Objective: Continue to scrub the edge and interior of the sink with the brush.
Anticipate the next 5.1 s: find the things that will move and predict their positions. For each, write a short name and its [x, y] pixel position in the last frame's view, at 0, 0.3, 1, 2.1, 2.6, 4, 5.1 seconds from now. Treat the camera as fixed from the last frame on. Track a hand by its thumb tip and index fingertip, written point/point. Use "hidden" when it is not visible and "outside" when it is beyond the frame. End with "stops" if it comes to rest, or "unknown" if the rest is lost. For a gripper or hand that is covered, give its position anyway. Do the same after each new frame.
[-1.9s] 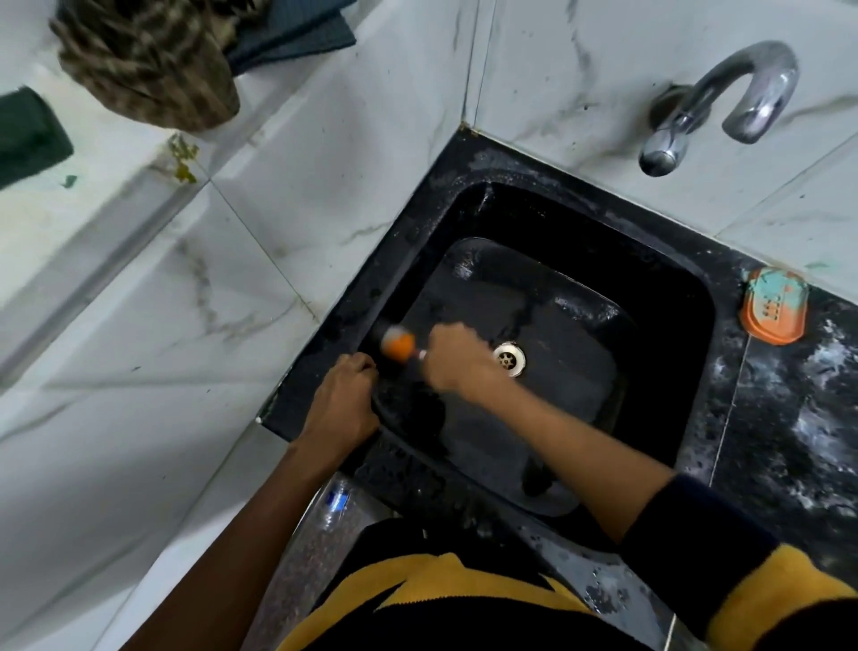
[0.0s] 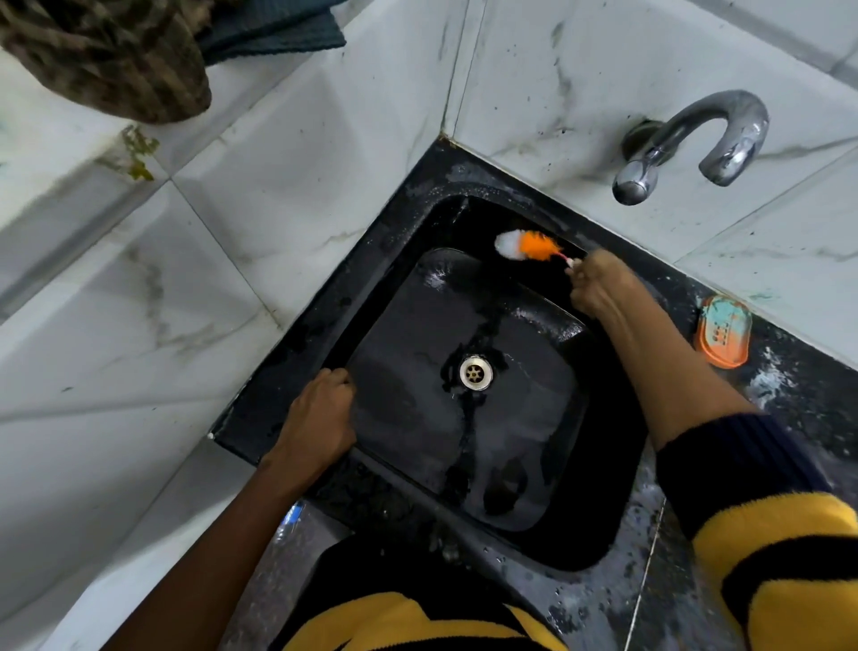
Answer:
orange and white bottle brush: hidden [566, 293] [622, 299] [621, 481] [611, 499] [465, 472] [449, 298]
left hand: [338, 420]/[347, 411] [334, 425]/[343, 413] [332, 432]/[344, 411] [335, 432]/[343, 411] [346, 426]/[347, 412] [330, 416]/[348, 387] [328, 426]/[341, 389]

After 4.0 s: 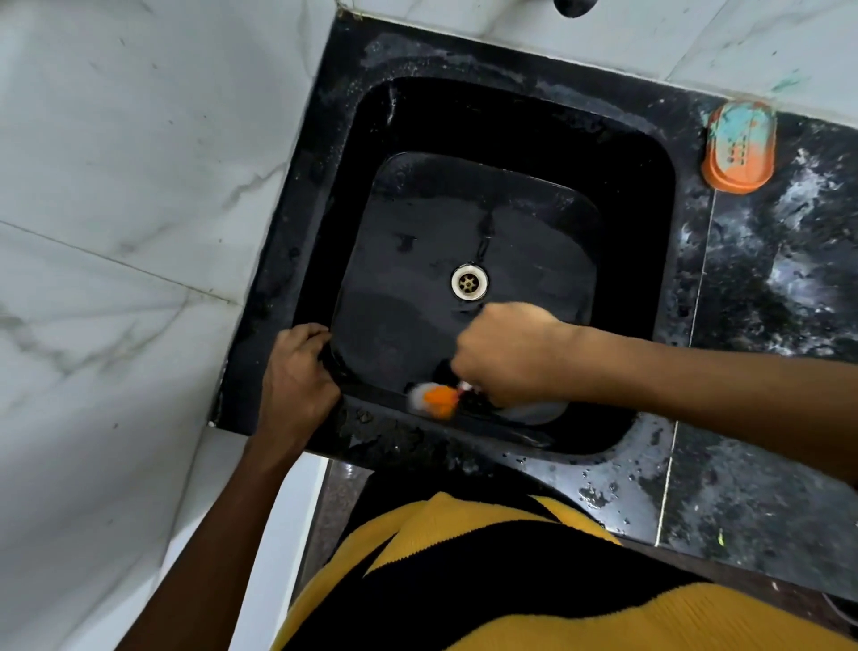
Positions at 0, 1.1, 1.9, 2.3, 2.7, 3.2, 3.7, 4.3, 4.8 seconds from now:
orange and white bottle brush: [452, 396] [396, 214] [383, 219] [422, 154] [491, 163] [755, 192] [783, 192] [765, 196] [790, 201]
left hand: [315, 374]/[326, 341] [319, 384]/[322, 344] [335, 379]/[333, 360] [337, 371]/[335, 356] [338, 371]/[336, 356] [381, 374]/[381, 363] [413, 388]/[407, 378] [402, 393]/[406, 371] [402, 397]/[404, 378]
right hand: [489, 369]/[489, 368] [414, 233]/[428, 232] [412, 215]/[421, 209] [443, 173]/[451, 173] [514, 186]/[519, 204] [784, 261]/[780, 272] [801, 251]/[801, 259] [809, 258]/[799, 259] [801, 265]/[795, 258]

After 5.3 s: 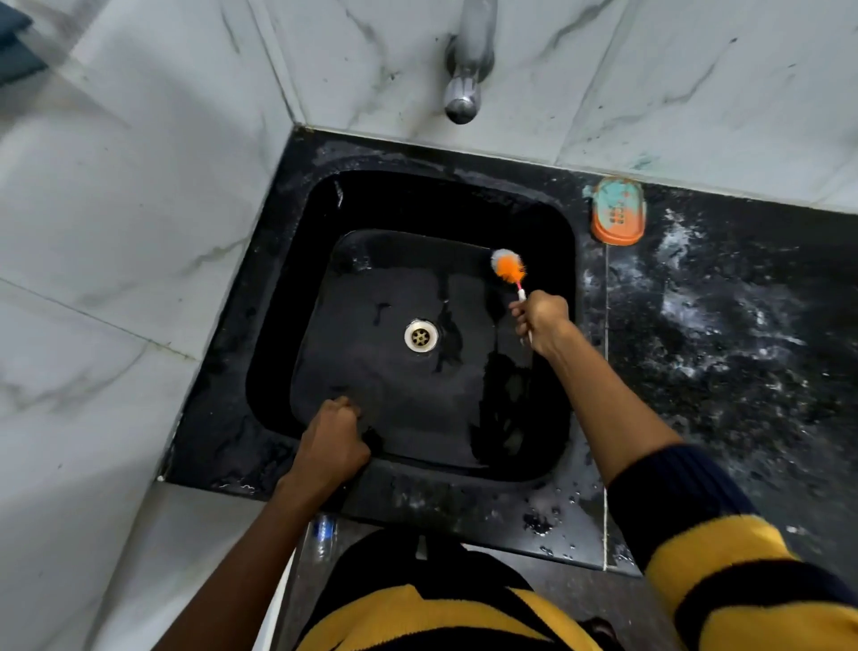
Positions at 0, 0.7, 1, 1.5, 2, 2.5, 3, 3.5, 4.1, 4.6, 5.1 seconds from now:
orange and white bottle brush: [516, 279] [352, 283] [376, 288] [399, 261] [415, 266] [324, 360] [329, 384] [344, 430] [401, 442] [384, 439] [379, 430]
left hand: [359, 440]/[355, 436] [348, 442]/[359, 430] [351, 440]/[362, 423] [351, 439]/[362, 420] [352, 441]/[362, 421] [343, 434]/[342, 435] [339, 430]/[333, 440] [336, 432]/[325, 449] [335, 435]/[323, 454] [334, 438]/[320, 459] [333, 440]/[320, 462]
right hand: [531, 312]/[514, 311] [360, 317]/[362, 311] [403, 312]/[402, 311] [418, 276]/[433, 280] [431, 289]/[440, 289] [340, 380]/[340, 382] [348, 404]/[353, 401] [379, 440]/[385, 431] [437, 444]/[440, 432] [416, 445]/[423, 436] [411, 427]/[417, 414]

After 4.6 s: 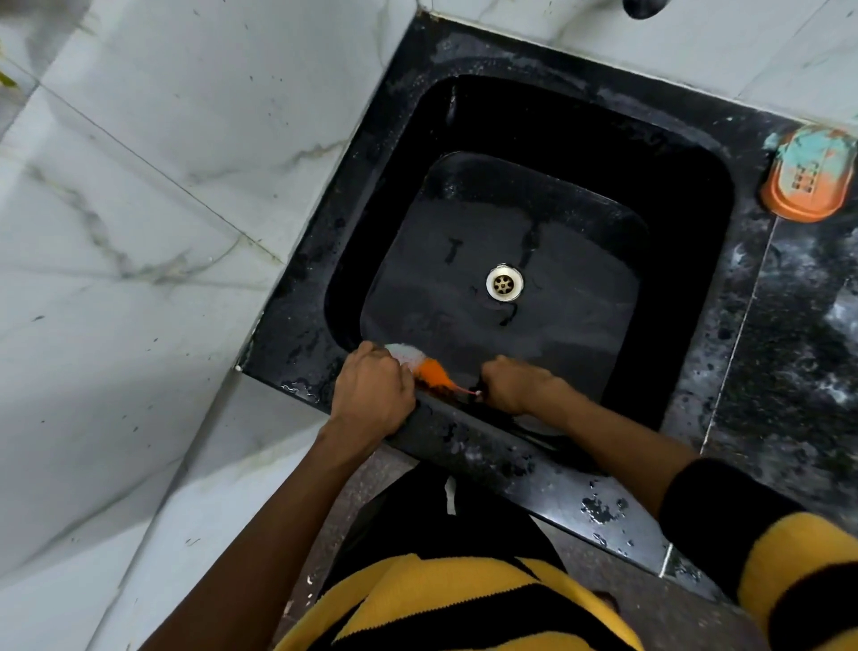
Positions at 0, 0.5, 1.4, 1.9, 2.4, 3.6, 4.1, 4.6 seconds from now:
orange and white bottle brush: [448, 383] [444, 372] [594, 418] [632, 353] [621, 334] [624, 291] stops
left hand: [403, 370]/[385, 387] [401, 372]/[384, 390] [420, 381]/[400, 395] [440, 377]/[428, 377] [444, 386]/[445, 382] [445, 386]/[454, 373] [446, 382]/[450, 369] [443, 383]/[447, 375]
right hand: [480, 397]/[488, 389] [479, 377]/[487, 365] [611, 398]/[613, 391] [651, 330]/[657, 317] [612, 352]/[613, 369] [606, 339]/[602, 350] [591, 338]/[586, 334] [594, 336]/[591, 330]

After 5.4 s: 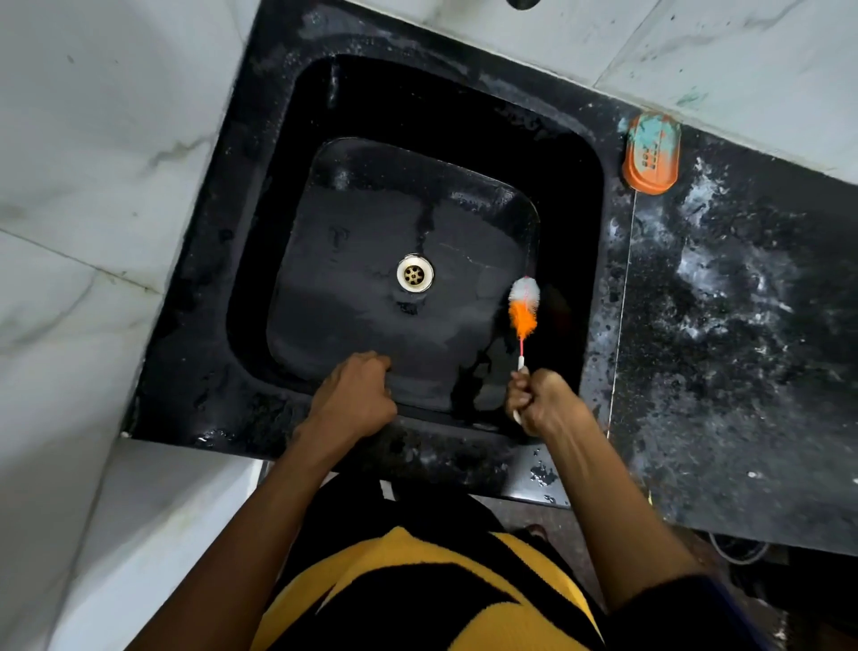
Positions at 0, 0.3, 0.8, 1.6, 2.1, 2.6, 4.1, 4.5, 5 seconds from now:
orange and white bottle brush: [521, 333] [539, 296] [511, 370] [550, 383] [500, 412] [485, 373] [631, 223] [472, 270] [395, 317]
right hand: [521, 386]/[520, 377] [550, 337]/[552, 337] [507, 413]/[501, 407] [565, 341]/[562, 336] [507, 387]/[510, 381] [537, 374]/[539, 368] [663, 299]/[657, 290] [491, 319]/[487, 313] [443, 329]/[441, 332]

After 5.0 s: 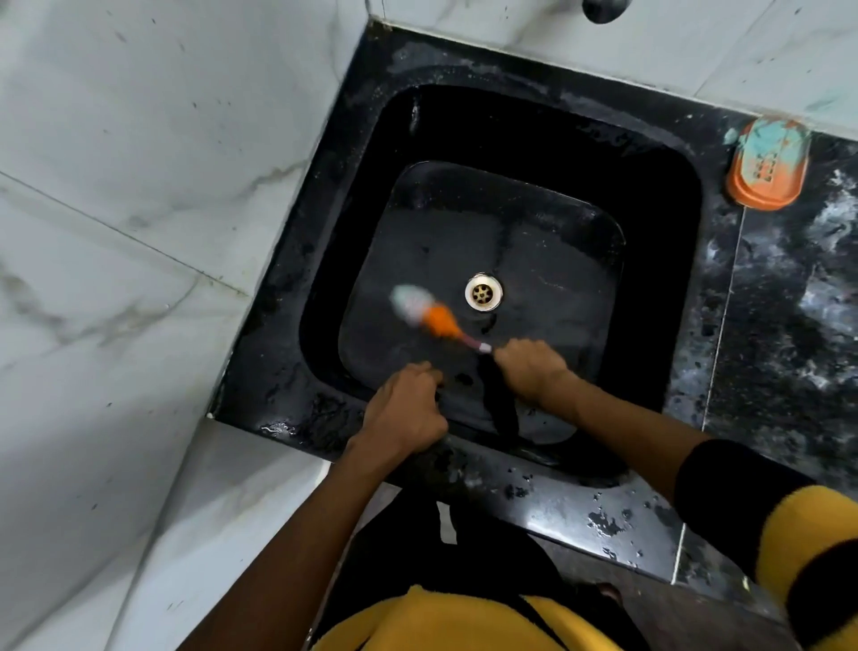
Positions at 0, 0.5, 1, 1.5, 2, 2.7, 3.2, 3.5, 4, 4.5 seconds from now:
orange and white bottle brush: [457, 333] [471, 304] [509, 270] [483, 287] [439, 316] [463, 256] [419, 317] [447, 270] [448, 301] [545, 306]
left hand: [427, 410]/[434, 400] [430, 409]/[438, 391] [431, 410]/[441, 383] [432, 410]/[441, 380] [433, 413]/[441, 386] [431, 412]/[435, 386] [431, 412]/[437, 383] [431, 412]/[439, 383] [430, 413]/[438, 391] [430, 409]/[437, 395]
right hand: [505, 350]/[503, 353] [518, 337]/[513, 352] [527, 314]/[524, 319] [499, 331]/[501, 336] [467, 343]/[477, 357] [474, 286]/[481, 300] [469, 323]/[475, 325] [478, 302]/[485, 309] [472, 333]/[473, 335] [563, 344]/[570, 351]

